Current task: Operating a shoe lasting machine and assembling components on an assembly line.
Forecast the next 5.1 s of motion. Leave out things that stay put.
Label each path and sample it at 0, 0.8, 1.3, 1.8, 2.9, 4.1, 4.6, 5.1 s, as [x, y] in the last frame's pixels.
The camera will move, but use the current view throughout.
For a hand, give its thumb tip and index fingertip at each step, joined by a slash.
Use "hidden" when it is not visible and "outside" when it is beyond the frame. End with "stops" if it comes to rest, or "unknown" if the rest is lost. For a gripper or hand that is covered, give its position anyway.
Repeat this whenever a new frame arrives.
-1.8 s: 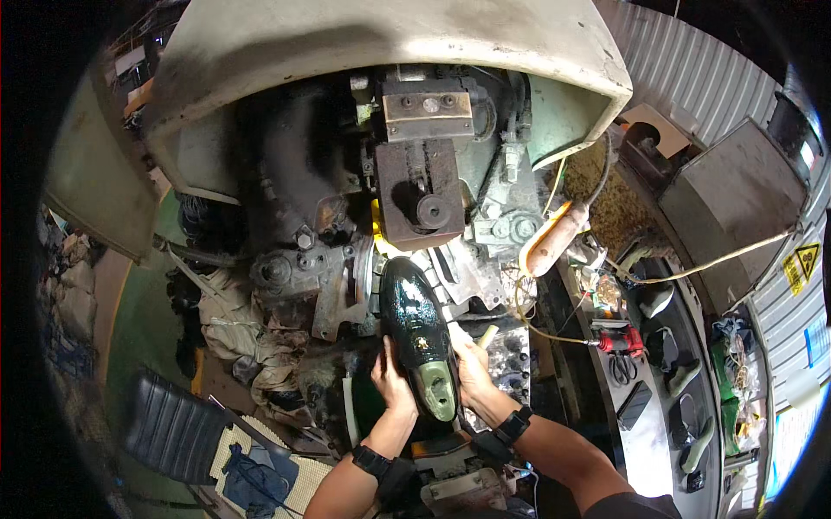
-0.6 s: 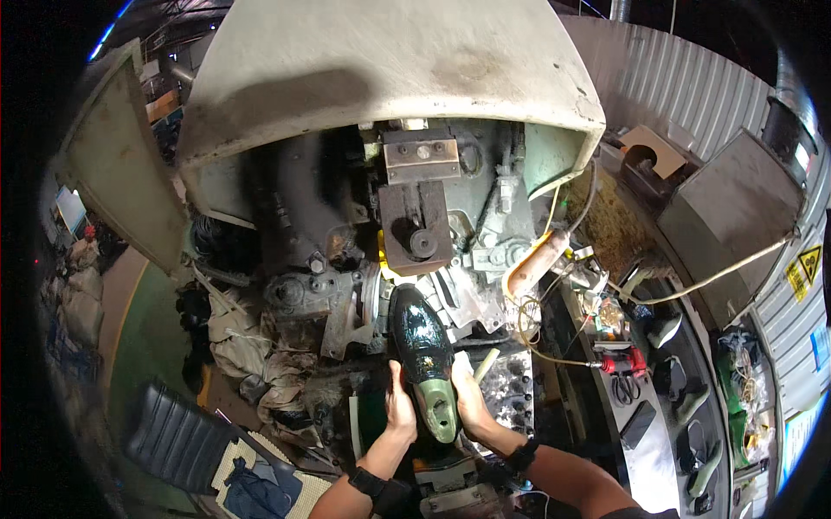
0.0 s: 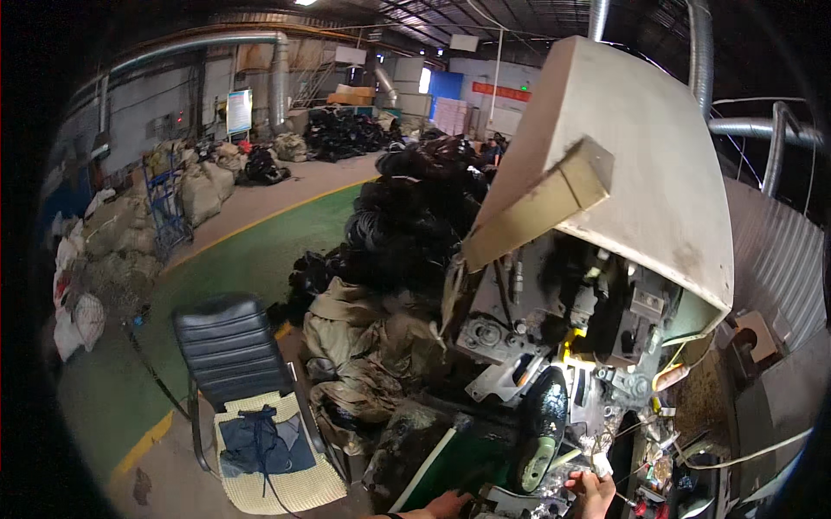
black shoe on green last: hidden [532, 516] outside hidden hidden hidden hidden hidden
left hand: [476, 516]/[479, 497] [478, 427]/[496, 432] outside unknown
right hand: [587, 473]/[583, 471] outside/[578, 510] outside unknown

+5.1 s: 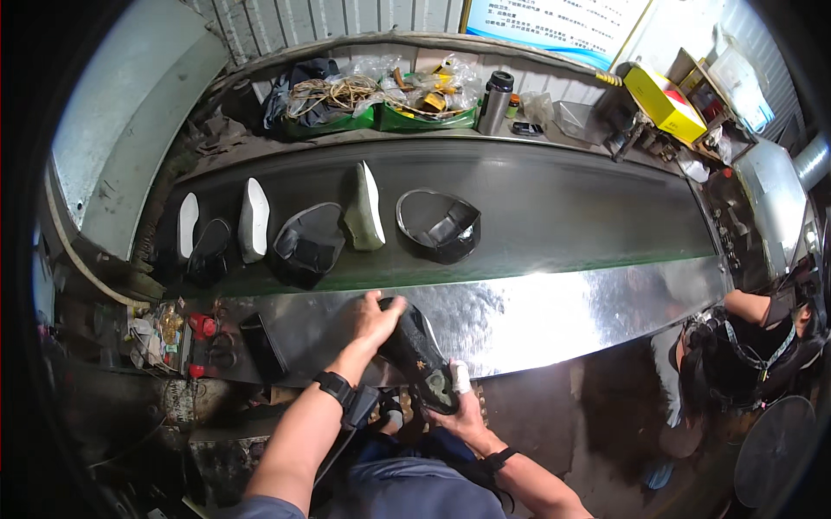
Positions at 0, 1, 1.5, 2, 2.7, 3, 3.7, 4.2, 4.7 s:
green shoe last: [439, 385] outside outside hidden outside outside hidden hidden hidden
black leather shoe upper: [413, 344] [281, 457] outside outside outside outside outside outside outside
left hand: [399, 303]/[378, 294] [233, 424]/[224, 424] unknown
right hand: [426, 409]/[455, 362] [308, 441]/[306, 424] outside outside outside outside outside outside/[210, 515] [232, 443]/[231, 414]

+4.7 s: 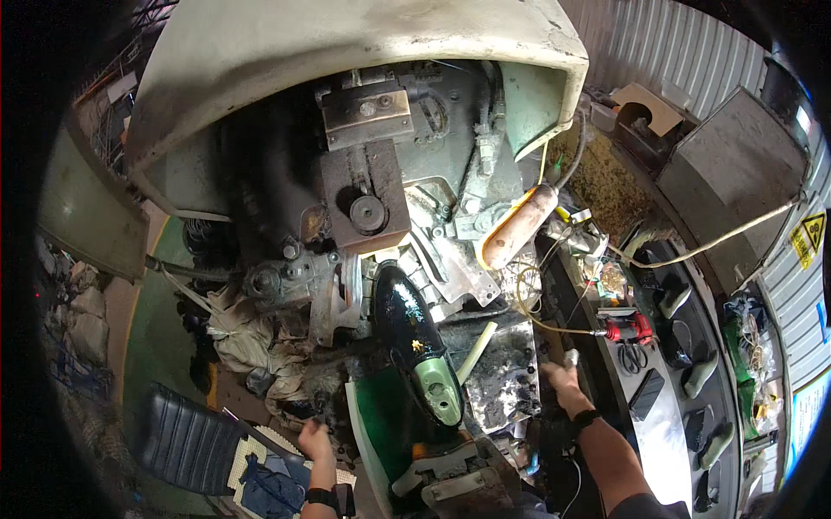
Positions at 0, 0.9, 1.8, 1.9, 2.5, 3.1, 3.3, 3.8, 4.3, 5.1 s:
green shoe last: [717, 444] [717, 444] [717, 444] [717, 444] [717, 444] [717, 444] [717, 444] [741, 476] [702, 500] [699, 472]
black leather shoe upper: [714, 484] [714, 484] [714, 484] [714, 484] [714, 484] [724, 505] [751, 482] [741, 491] [734, 501] [712, 504]
left hand: [326, 424]/[319, 419] [418, 457]/[417, 446] [435, 401]/[457, 394] [460, 398]/[477, 391] [642, 479]/[638, 465] [616, 463]/[621, 451] [596, 458]/[598, 443] [608, 455]/[610, 441] [667, 508]/[656, 517] [684, 461]/[678, 475]
right hand: [538, 367]/[553, 357] [561, 372]/[565, 367] outside/[583, 494] outside/[600, 490] outside outside [727, 489]/[731, 492] [691, 497]/[711, 492] outside outside

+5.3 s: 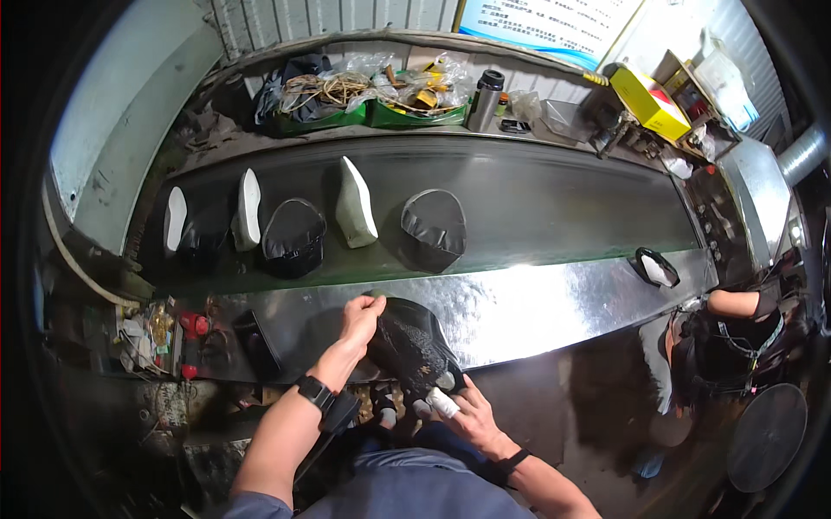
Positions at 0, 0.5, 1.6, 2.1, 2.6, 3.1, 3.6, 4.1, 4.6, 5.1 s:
green shoe last: [444, 380] [441, 384] [350, 498] outside outside outside outside stops
black leather shoe upper: [413, 344] [413, 339] [279, 475] outside outside outside outside stops
left hand: [386, 299]/[386, 306] [390, 301]/[369, 296] [221, 429]/[218, 432] unknown
right hand: [443, 413]/[442, 397] [430, 399]/[443, 360] [303, 448]/[299, 423] outside outside outside outside outside outside outside

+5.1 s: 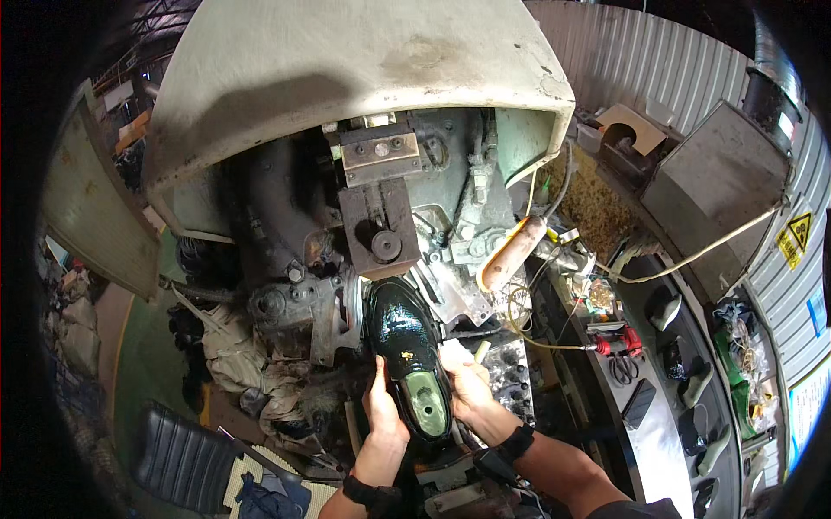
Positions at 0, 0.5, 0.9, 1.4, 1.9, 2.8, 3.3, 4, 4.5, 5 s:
black leather shoe upper: hidden hidden hidden hidden hidden hidden hidden [289, 499] [496, 481] [651, 509]
left hand: [375, 359]/[401, 354] [377, 367]/[393, 374] [383, 374]/[396, 371] [382, 363]/[416, 351] [381, 365]/[414, 353] [345, 444]/[342, 442] [460, 446]/[463, 434] [262, 484]/[265, 463] [449, 428]/[469, 418] [626, 475]/[620, 466]
right hand: [442, 352]/[438, 345] [439, 352]/[433, 348] [442, 362]/[435, 356] [448, 356]/[429, 351] [445, 375]/[437, 360] [572, 382]/[564, 383] [571, 380]/[557, 375] [498, 491]/[486, 448] outside/[590, 497] outside

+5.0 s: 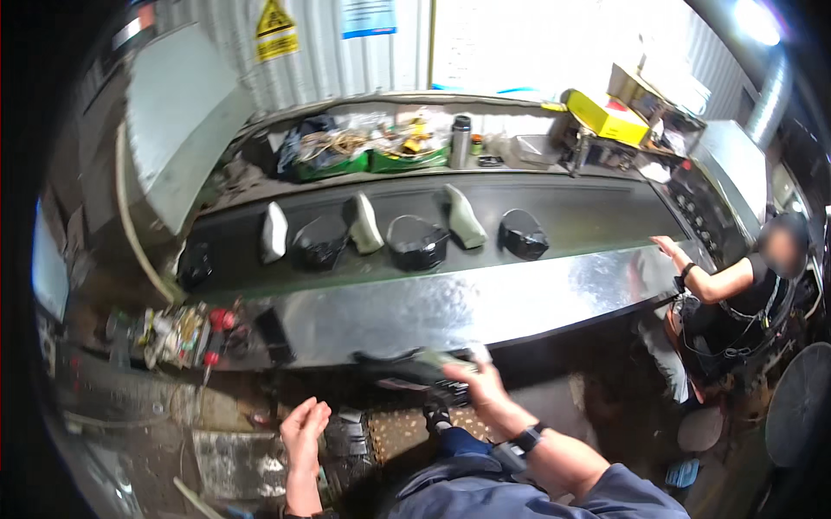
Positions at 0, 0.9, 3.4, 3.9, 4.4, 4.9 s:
green shoe last: [464, 217] [474, 214] hidden [380, 345] [396, 368] [396, 380]
black leather shoe upper: [523, 234] [525, 195] [365, 278] [349, 267] [369, 316] [367, 337]
left hand: [314, 407]/[314, 399] [328, 407]/[333, 411] [377, 280]/[389, 292] [308, 259]/[349, 260] [354, 281]/[352, 287] [368, 310]/[346, 303]
right hand: [452, 367]/[454, 355] [489, 225]/[506, 195] [402, 334]/[403, 289] [373, 299]/[386, 285] [383, 376]/[402, 335] [387, 385]/[395, 346]

